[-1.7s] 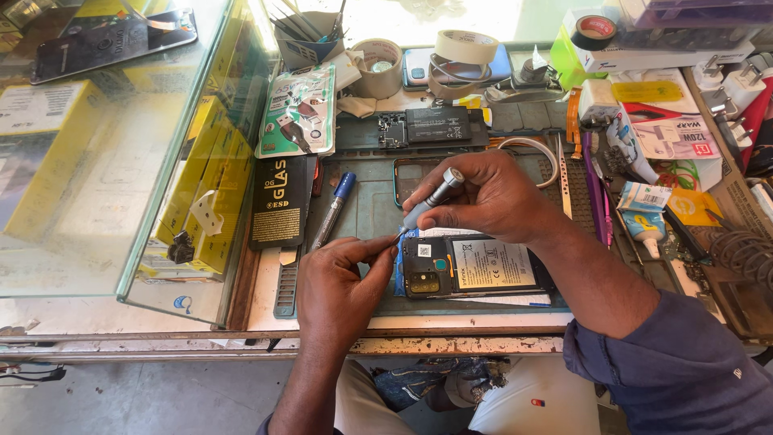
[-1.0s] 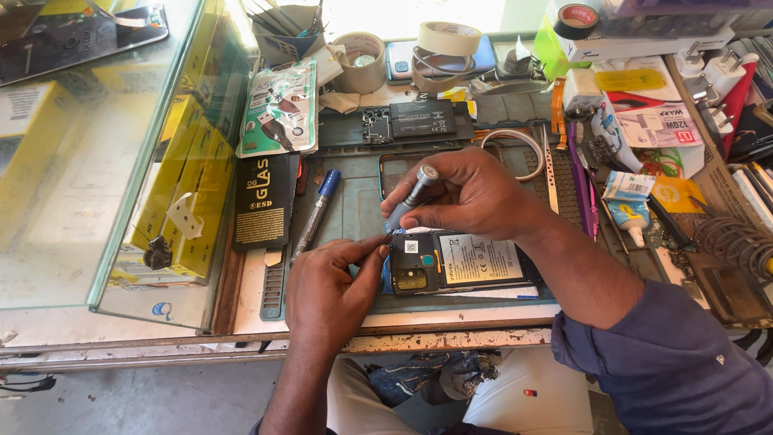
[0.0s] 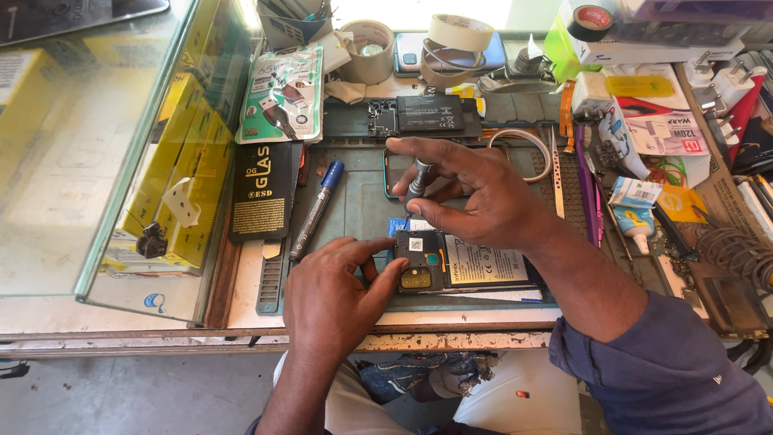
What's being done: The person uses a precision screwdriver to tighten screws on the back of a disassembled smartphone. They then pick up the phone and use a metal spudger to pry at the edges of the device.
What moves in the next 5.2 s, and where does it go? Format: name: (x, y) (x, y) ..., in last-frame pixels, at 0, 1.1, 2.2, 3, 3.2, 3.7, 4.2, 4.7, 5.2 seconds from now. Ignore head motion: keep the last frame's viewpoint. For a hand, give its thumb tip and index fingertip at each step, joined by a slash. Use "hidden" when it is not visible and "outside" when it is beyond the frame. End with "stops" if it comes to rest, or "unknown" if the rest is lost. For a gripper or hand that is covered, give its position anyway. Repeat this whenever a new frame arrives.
right hand: (415, 208)/(396, 141) (402, 224)/(384, 158) (396, 209)/(380, 152) (391, 217)/(380, 149) (388, 217)/(376, 151) (390, 218)/(376, 150) (390, 220)/(374, 151) (394, 217)/(384, 152) (396, 214)/(384, 147)

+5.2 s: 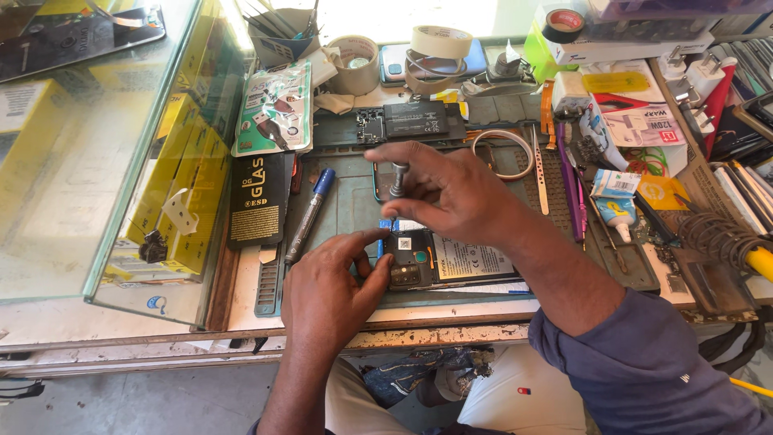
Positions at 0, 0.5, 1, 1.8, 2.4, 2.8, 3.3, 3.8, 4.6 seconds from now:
grey precision screwdriver: (397, 188) (390, 195) (464, 125) (443, 131) (416, 169) (407, 185) (407, 186) (405, 192) (414, 239)
left hand: (388, 263)/(384, 233) (387, 262)/(383, 232) (384, 263)/(386, 226) (384, 262)/(381, 228) (386, 249)/(374, 225) (382, 248)/(378, 238) (376, 248)/(376, 243) (375, 251)/(375, 242) (378, 256)/(381, 239)
right hand: (387, 215)/(372, 152) (382, 221)/(370, 162) (449, 136)/(460, 75) (431, 143)/(439, 105) (416, 183)/(414, 140) (406, 203)/(405, 165) (405, 204)/(404, 165) (402, 210)/(395, 168) (409, 266)/(387, 230)

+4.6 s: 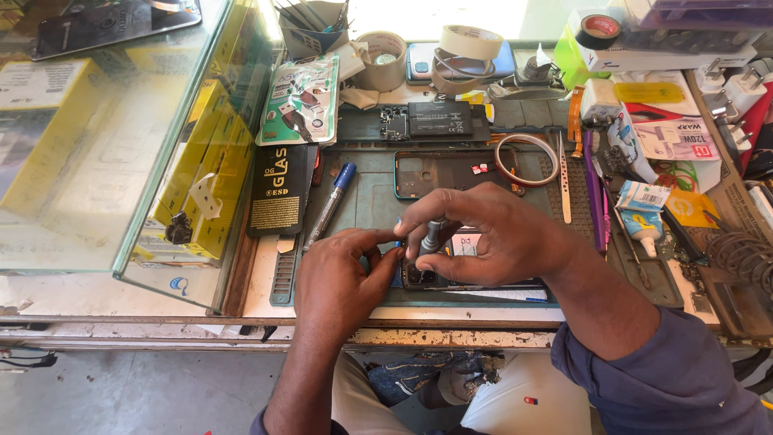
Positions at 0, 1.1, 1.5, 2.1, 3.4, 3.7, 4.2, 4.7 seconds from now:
grey precision screwdriver: (431, 239) (411, 255) (414, 249) (415, 250) (496, 120) (475, 136) (466, 147) (432, 198)
left hand: (392, 254)/(395, 237) (400, 252)/(383, 257) (400, 253)/(383, 256) (400, 254)/(379, 262) (410, 269)/(398, 235) (419, 286)/(402, 232) (412, 266)/(398, 232) (402, 257)/(395, 242)
right hand: (424, 266)/(405, 229) (419, 274)/(380, 231) (411, 283)/(381, 234) (408, 279)/(377, 231) (478, 130)/(497, 63) (460, 148)/(464, 91) (452, 162)/(455, 103) (422, 220)/(416, 173)

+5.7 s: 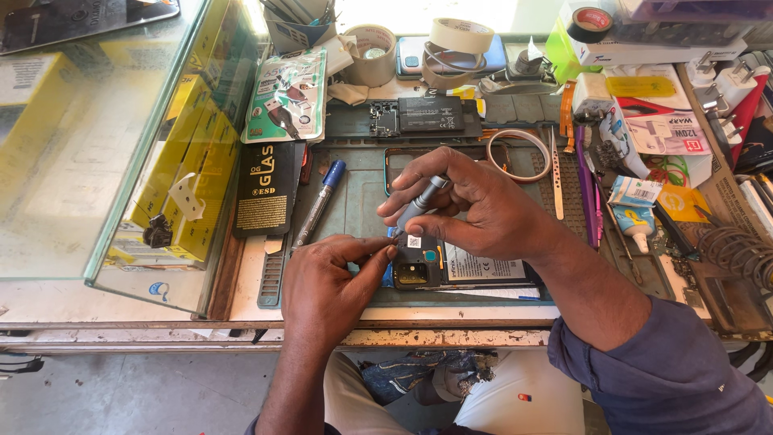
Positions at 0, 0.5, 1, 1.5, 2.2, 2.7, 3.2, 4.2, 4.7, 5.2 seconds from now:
grey precision screwdriver: (418, 207) (424, 202) (426, 204) (428, 194) (421, 195) (422, 189) (420, 190) (487, 119) (486, 131) (481, 136)
right hand: (413, 227)/(400, 186) (418, 227)/(405, 172) (414, 231)/(399, 176) (413, 218)/(400, 160) (414, 214)/(389, 150) (407, 206)/(393, 146) (400, 211)/(387, 144) (461, 129)/(480, 84) (467, 143)/(476, 99) (463, 150)/(472, 107)

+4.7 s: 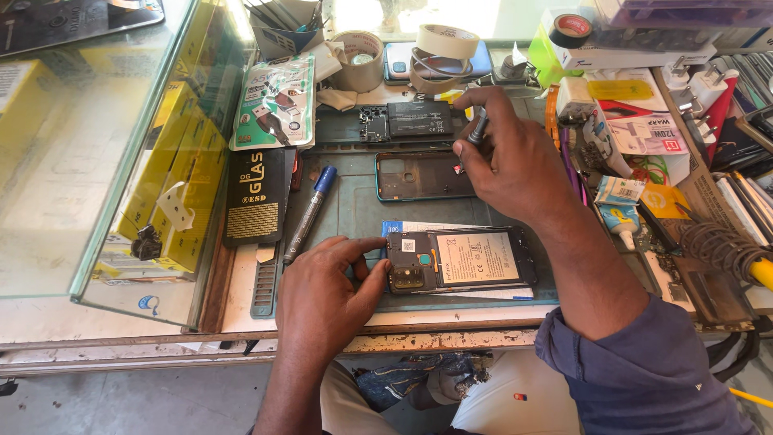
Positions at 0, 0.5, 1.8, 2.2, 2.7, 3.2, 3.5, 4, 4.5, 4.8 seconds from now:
grey precision screwdriver: (475, 134) (470, 139) (415, 207) (414, 205) (419, 202) (419, 204) (438, 182) (437, 221) (427, 239) (421, 254)
left hand: (382, 267)/(380, 243) (381, 266)/(381, 241) (383, 256)/(380, 249) (383, 257)/(380, 249) (375, 256)/(377, 223) (379, 261)/(382, 242) stops
right hand: (456, 147)/(464, 103) (453, 154)/(460, 111) (403, 229)/(410, 195) (405, 227)/(409, 190) (407, 231)/(400, 180) (403, 230)/(397, 177) (419, 206)/(415, 153) (423, 249)/(410, 205) (416, 273)/(401, 235) (415, 287)/(393, 247)

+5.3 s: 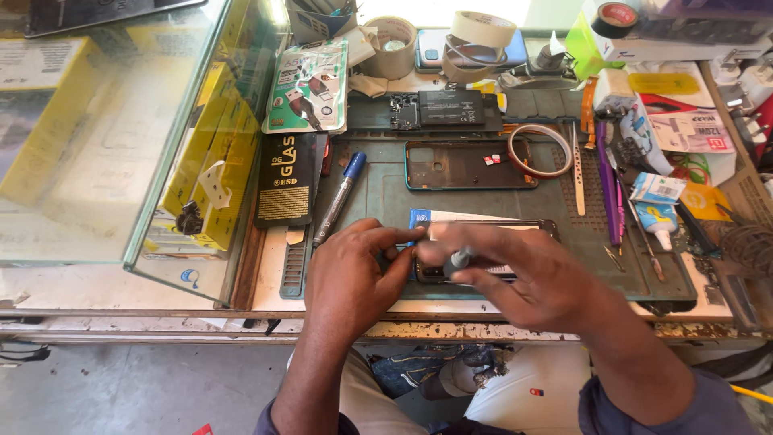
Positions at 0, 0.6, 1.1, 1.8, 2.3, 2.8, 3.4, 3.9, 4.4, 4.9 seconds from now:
grey precision screwdriver: (457, 262) (455, 263) (453, 275) (500, 126) (498, 133) (459, 194) (454, 209) (452, 209) (442, 207) (453, 201)
right hand: (457, 282)/(446, 227) (447, 288)/(438, 239) (452, 284)/(437, 245) (490, 139)/(501, 77) (486, 147)/(490, 93) (450, 214)/(468, 171) (442, 232)/(458, 195) (444, 232)/(460, 193) (441, 224)/(440, 184) (450, 221)/(459, 173)

